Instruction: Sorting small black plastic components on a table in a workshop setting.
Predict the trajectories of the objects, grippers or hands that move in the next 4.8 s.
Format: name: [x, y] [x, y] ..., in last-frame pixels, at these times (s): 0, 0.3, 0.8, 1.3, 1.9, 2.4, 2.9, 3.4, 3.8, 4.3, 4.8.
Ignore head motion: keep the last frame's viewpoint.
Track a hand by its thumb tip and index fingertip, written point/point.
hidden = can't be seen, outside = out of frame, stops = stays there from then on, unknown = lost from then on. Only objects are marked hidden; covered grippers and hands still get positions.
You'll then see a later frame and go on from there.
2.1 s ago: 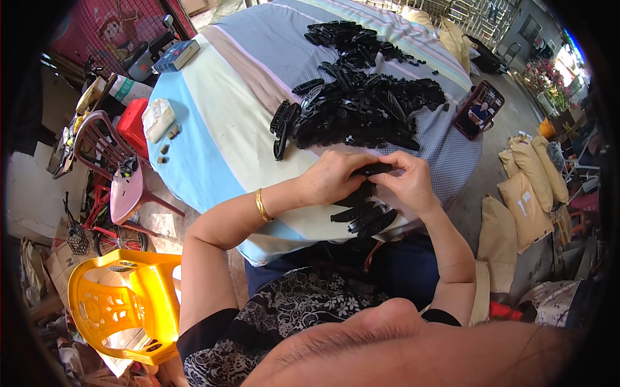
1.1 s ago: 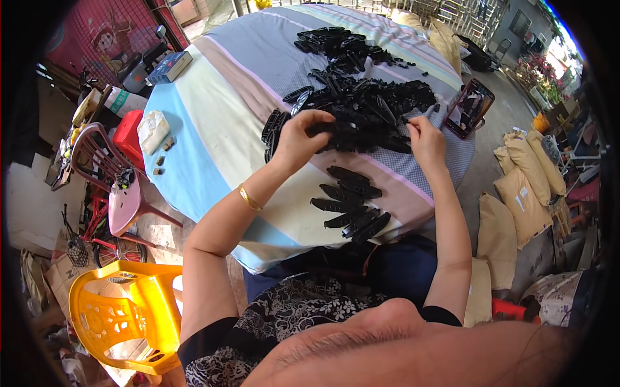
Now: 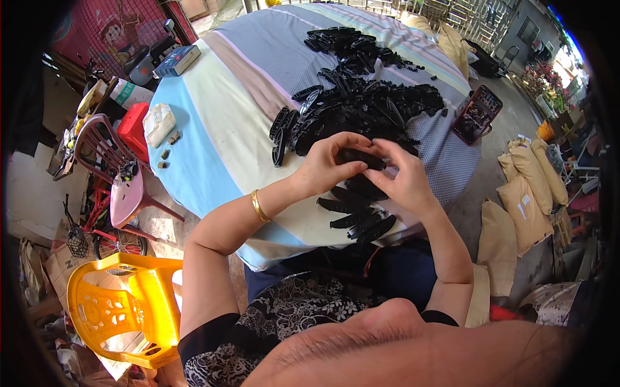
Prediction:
black plastic hair clip: [360, 158] [367, 162] [358, 183] [358, 183] hidden hidden hidden hidden hidden hidden hidden
black plastic hair clip: hidden hidden hidden [356, 151] [362, 164] [360, 158] [358, 173] [366, 171] [370, 175] [358, 181] hidden
left hand: [361, 167]/[364, 144] [361, 172]/[370, 152] [362, 178]/[362, 166] [355, 156]/[356, 143] [362, 176]/[366, 159] [364, 165]/[365, 144] [359, 153]/[368, 163] [361, 184]/[370, 160] [364, 189]/[370, 166] [310, 138]/[301, 126] [361, 168]/[363, 154]
right hand: [370, 164]/[379, 147] [367, 174]/[372, 154] [408, 152]/[410, 142] [413, 137]/[415, 126] [376, 165]/[384, 156] [381, 164]/[379, 159] [380, 177]/[373, 171] [372, 179]/[375, 156] [370, 181]/[374, 163] [400, 144]/[405, 138] [382, 157]/[385, 148]

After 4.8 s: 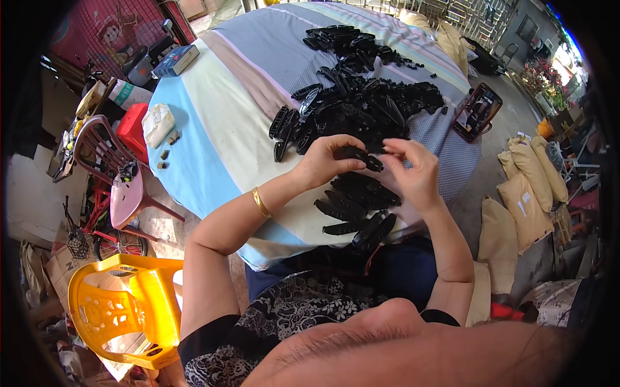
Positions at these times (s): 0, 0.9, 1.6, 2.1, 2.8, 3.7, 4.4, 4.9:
black plastic hair clip: [361, 158] [363, 162] [375, 175] [375, 175] hidden hidden hidden hidden
black plastic hair clip: hidden hidden [309, 96] [363, 149] [367, 152] [358, 165] [369, 170] [353, 210]
left hand: [361, 166]/[364, 152] [358, 174]/[364, 151] [305, 101]/[300, 89] [354, 155]/[359, 141] [357, 155]/[362, 140] [362, 178]/[365, 162] [360, 184]/[371, 163] [317, 128]/[300, 122]
right hand: [383, 155]/[386, 147] [367, 172]/[371, 154] [406, 147]/[408, 138] [406, 143]/[411, 138] [380, 162]/[382, 159] [378, 178]/[373, 166] [375, 178]/[378, 155] [461, 325]/[448, 325]

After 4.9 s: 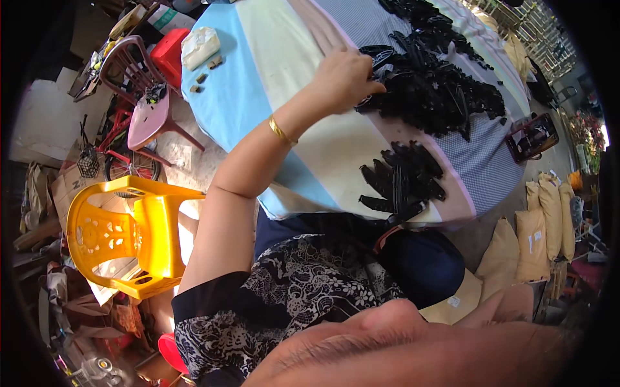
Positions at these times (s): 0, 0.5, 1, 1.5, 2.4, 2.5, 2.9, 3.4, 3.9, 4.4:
black plastic hair clip: hidden hidden [401, 90] [415, 103] [419, 128] [420, 130] [420, 132] [422, 140] [420, 169] [406, 157]
black plastic hair clip: hidden hidden hidden hidden hidden hidden hidden hidden [344, 73] [390, 73]
left hand: [381, 91]/[363, 79] [358, 82]/[354, 74] [396, 95]/[405, 79] [414, 110]/[419, 97] [414, 133]/[420, 120] [415, 135]/[420, 122] [416, 140]/[420, 126] [416, 144]/[421, 130] [346, 88]/[331, 73] [390, 84]/[399, 70]
right hand: [464, 341]/[452, 337] [480, 362]/[468, 360] [492, 381]/[478, 379] [526, 383]/outside [470, 129]/[472, 119] [466, 130]/[468, 121] [433, 138]/[440, 136] [423, 152]/[430, 139] [415, 174]/[420, 159] [463, 140]/[468, 137]

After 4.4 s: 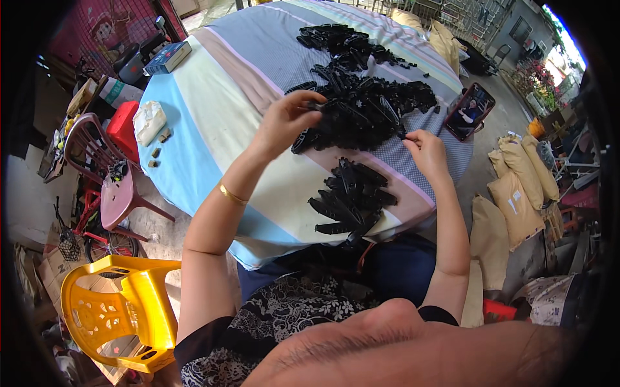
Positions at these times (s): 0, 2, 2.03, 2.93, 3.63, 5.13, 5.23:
black plastic hair clip: [316, 106] [359, 163] [359, 162] [369, 173] hidden hidden hidden
black plastic hair clip: [303, 138] [303, 138] [303, 138] [308, 131] [340, 132] [360, 164] [372, 175]
left hand: [315, 118]/[321, 103] [350, 175]/[362, 152] [351, 177]/[362, 153] [308, 147]/[294, 134] [347, 143]/[343, 124] [352, 180]/[360, 158] [348, 170]/[352, 145]
right hand: [403, 143]/[407, 138] [363, 170]/[368, 151] [363, 169]/[368, 150] [411, 132]/[415, 128] [363, 136]/[365, 132] [361, 174]/[367, 157] [363, 188]/[367, 174]

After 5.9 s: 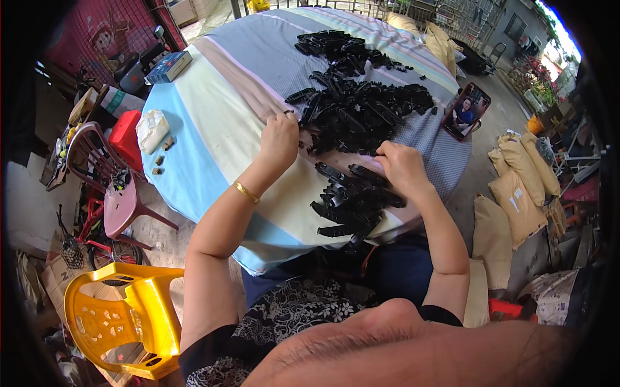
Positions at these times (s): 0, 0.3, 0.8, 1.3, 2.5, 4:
black plastic hair clip: [294, 121] [332, 128] [346, 145] [347, 147] [354, 162] hidden
left hand: [286, 135]/[286, 122] [330, 132]/[332, 123] [348, 155]/[352, 137] [348, 154]/[350, 133] [347, 175]/[356, 154] [352, 146]/[361, 130]
right hand: [375, 161]/[377, 151] [372, 150]/[379, 139] [367, 148]/[369, 143] [367, 157]/[365, 153] [357, 171]/[363, 151] [385, 156]/[387, 142]

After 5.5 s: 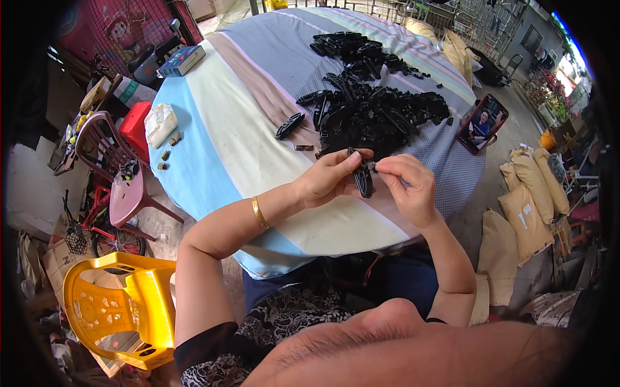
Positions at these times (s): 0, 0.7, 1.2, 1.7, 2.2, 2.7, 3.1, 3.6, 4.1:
black plastic hair clip: [361, 177] [362, 180] [366, 198] [364, 208] stops
black plastic hair clip: hidden hidden hidden hidden [359, 151] [363, 160] [353, 177] [363, 178] [346, 203]
left hand: [356, 150]/[367, 152] [362, 192]/[373, 178] [358, 198]/[365, 177] [336, 147]/[334, 135] [353, 156]/[352, 141] [357, 157]/[360, 146] [359, 156]/[362, 169] [357, 191]/[366, 171] [359, 162]/[357, 149]
right hand: [383, 170]/[382, 165] [373, 185]/[372, 171] [371, 202]/[375, 184] [381, 164]/[383, 161] [384, 162]/[386, 154] [377, 169]/[379, 162] [375, 180]/[368, 175] [368, 189]/[369, 173] [367, 189]/[368, 175]

